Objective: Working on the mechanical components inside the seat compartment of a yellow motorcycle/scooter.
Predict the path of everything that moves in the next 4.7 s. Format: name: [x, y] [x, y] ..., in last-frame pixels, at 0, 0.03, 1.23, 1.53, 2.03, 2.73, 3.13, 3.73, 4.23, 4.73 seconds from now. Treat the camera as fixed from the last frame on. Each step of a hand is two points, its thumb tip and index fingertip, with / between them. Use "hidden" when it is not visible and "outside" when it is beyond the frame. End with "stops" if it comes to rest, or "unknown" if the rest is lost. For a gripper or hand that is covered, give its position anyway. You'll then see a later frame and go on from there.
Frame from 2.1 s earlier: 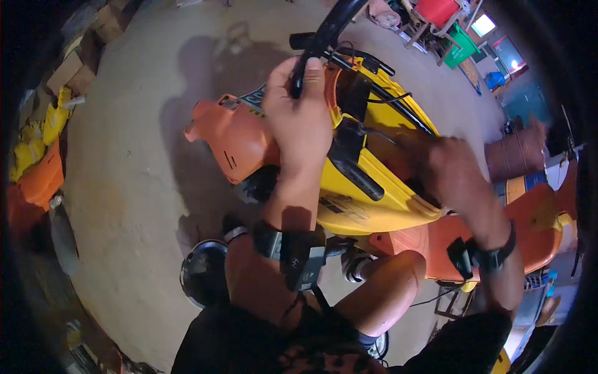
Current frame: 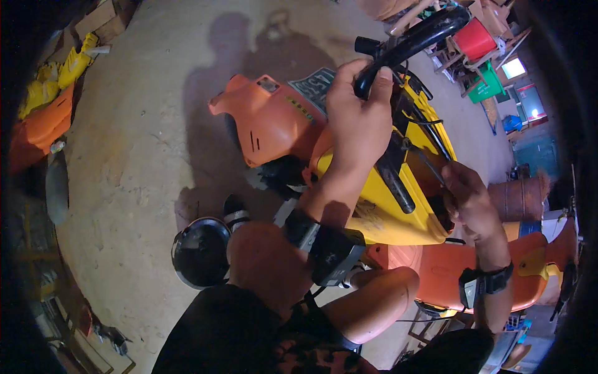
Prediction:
metal ring wrench: [434, 168] [431, 168] [409, 118] [424, 135] [444, 159] [428, 155] [427, 167] [414, 162] [414, 130] [408, 121]
left hand: [387, 72]/[376, 67] [383, 72]/[372, 67] [380, 70]/[371, 67] [380, 70]/[372, 70] [379, 70]/[370, 67] [380, 70]/[372, 68] [385, 71]/[377, 70] [374, 67]/[367, 66] [376, 68]/[367, 67] [381, 68]/[376, 67]
right hand: [447, 169]/[442, 174] [445, 168]/[439, 172] [390, 84]/[399, 68] [413, 178]/[416, 136] [462, 177]/[462, 166] [443, 194]/[443, 161] [441, 205]/[439, 174] [431, 200]/[426, 174] [428, 126]/[423, 119] [407, 96]/[392, 82]

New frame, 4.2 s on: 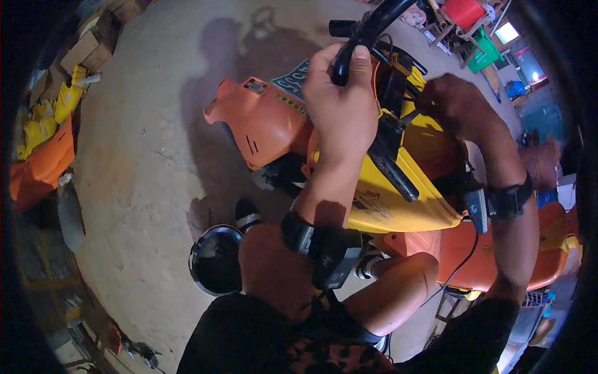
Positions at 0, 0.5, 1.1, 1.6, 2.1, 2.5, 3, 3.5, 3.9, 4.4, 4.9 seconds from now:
metal ring wrench: [417, 111] [407, 102] [431, 109] [433, 142] [429, 138] [431, 121] [422, 109] [451, 144] [426, 135] [434, 149] [419, 144]
left hand: [360, 49]/[352, 50] [366, 48]/[362, 48] [369, 49]/[360, 50] [370, 50]/[357, 46] [362, 51]/[357, 52] [365, 49]/[358, 50] [370, 49]/[364, 50] [371, 52]/[361, 50] [366, 52]/[356, 51] [377, 52]/[367, 51] [359, 52]/[348, 47]
right hand: [432, 105]/[425, 98] [401, 75]/[383, 62] [443, 133]/[440, 134] [448, 151]/[449, 165] [443, 141]/[446, 161] [434, 120]/[441, 129] [430, 90]/[413, 79] [477, 165]/[471, 151] [446, 154]/[436, 137] [450, 177]/[447, 161] [439, 185]/[431, 158]

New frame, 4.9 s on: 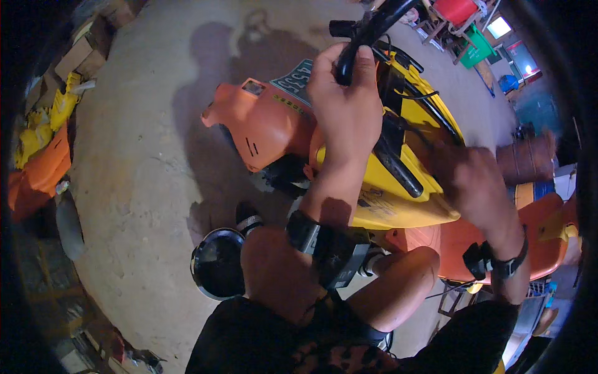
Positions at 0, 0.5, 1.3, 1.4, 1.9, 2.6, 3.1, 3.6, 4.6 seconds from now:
metal ring wrench: [425, 141] [417, 104] [383, 91] [384, 90] [415, 82] [432, 133] [432, 142] [431, 152] [430, 138]
right hand: [446, 182]/[438, 155] [437, 94]/[424, 85] [401, 86]/[389, 72] [405, 88]/[391, 73] [441, 95]/[429, 77] [451, 164]/[449, 132] [436, 184]/[425, 159] [455, 183]/[443, 155] [448, 171]/[445, 141]

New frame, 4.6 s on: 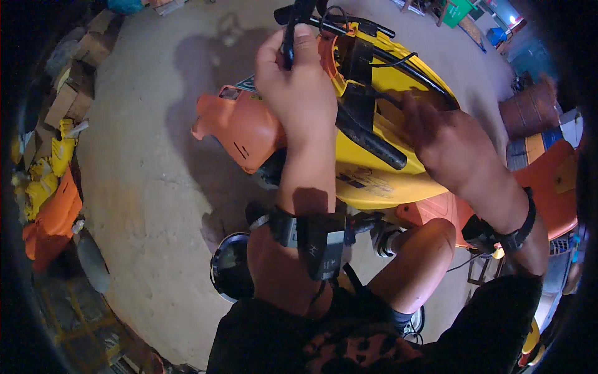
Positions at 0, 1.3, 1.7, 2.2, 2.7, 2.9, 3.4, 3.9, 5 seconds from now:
metal ring wrench: [395, 102] [399, 17] [393, 38] [387, 34] [377, 27] [375, 26] [383, 26] [375, 26] [370, 24]
right hand: [424, 132]/[412, 101] [421, 33]/[412, 22] [409, 55]/[405, 49] [405, 54]/[402, 48] [390, 56]/[387, 45] [392, 56]/[385, 45] [396, 29]/[392, 23] [398, 38]/[392, 30] [382, 56]/[391, 58]

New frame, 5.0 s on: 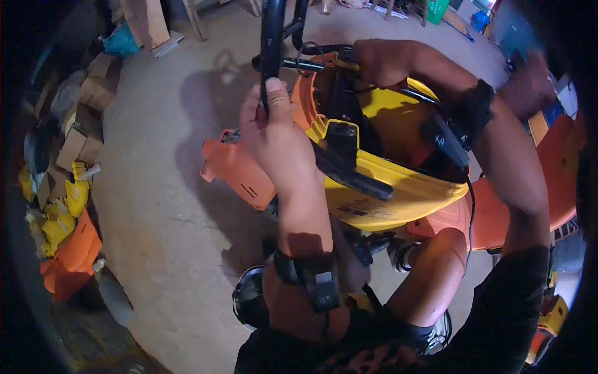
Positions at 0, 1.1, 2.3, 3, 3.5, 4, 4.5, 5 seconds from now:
metal ring wrench: [348, 50] [356, 32] hidden [361, 59] [369, 54] [372, 57] [327, 35] [379, 105]
right hand: [365, 82]/[374, 81] [373, 30]/[369, 27] [361, 86]/[360, 80] [367, 86]/[369, 82] [375, 79]/[382, 80] [389, 60]/[390, 56] [349, 26]/[349, 24] [408, 124]/[384, 101]

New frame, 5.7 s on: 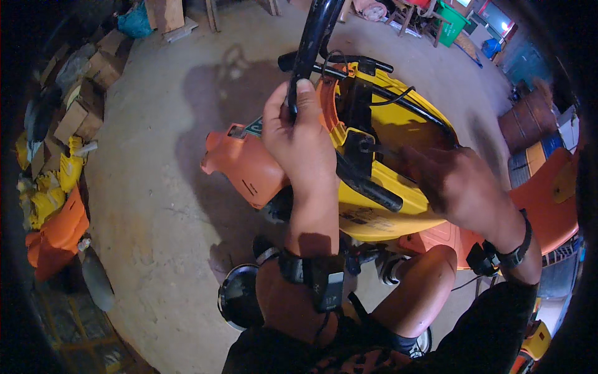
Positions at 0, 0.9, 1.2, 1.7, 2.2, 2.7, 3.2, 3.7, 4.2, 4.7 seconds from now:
metal ring wrench: [392, 152] [403, 156] [409, 156] [402, 156] [401, 155] [414, 138] [411, 144] [406, 147] [407, 140] [404, 131]
left hand: [302, 84]/[297, 83] [305, 84]/[300, 82] [309, 83]/[307, 82] [297, 84]/[294, 85] [294, 87]/[292, 85] [284, 94]/[290, 89] [312, 100]/[288, 86] stops
right hand: [425, 185]/[405, 147] [424, 183]/[410, 152] [426, 181]/[415, 156] [439, 172]/[432, 142] [437, 159]/[431, 141] [448, 144]/[445, 121] [450, 148]/[446, 118] [449, 151]/[443, 118] [456, 144]/[446, 118] [450, 136]/[439, 119]

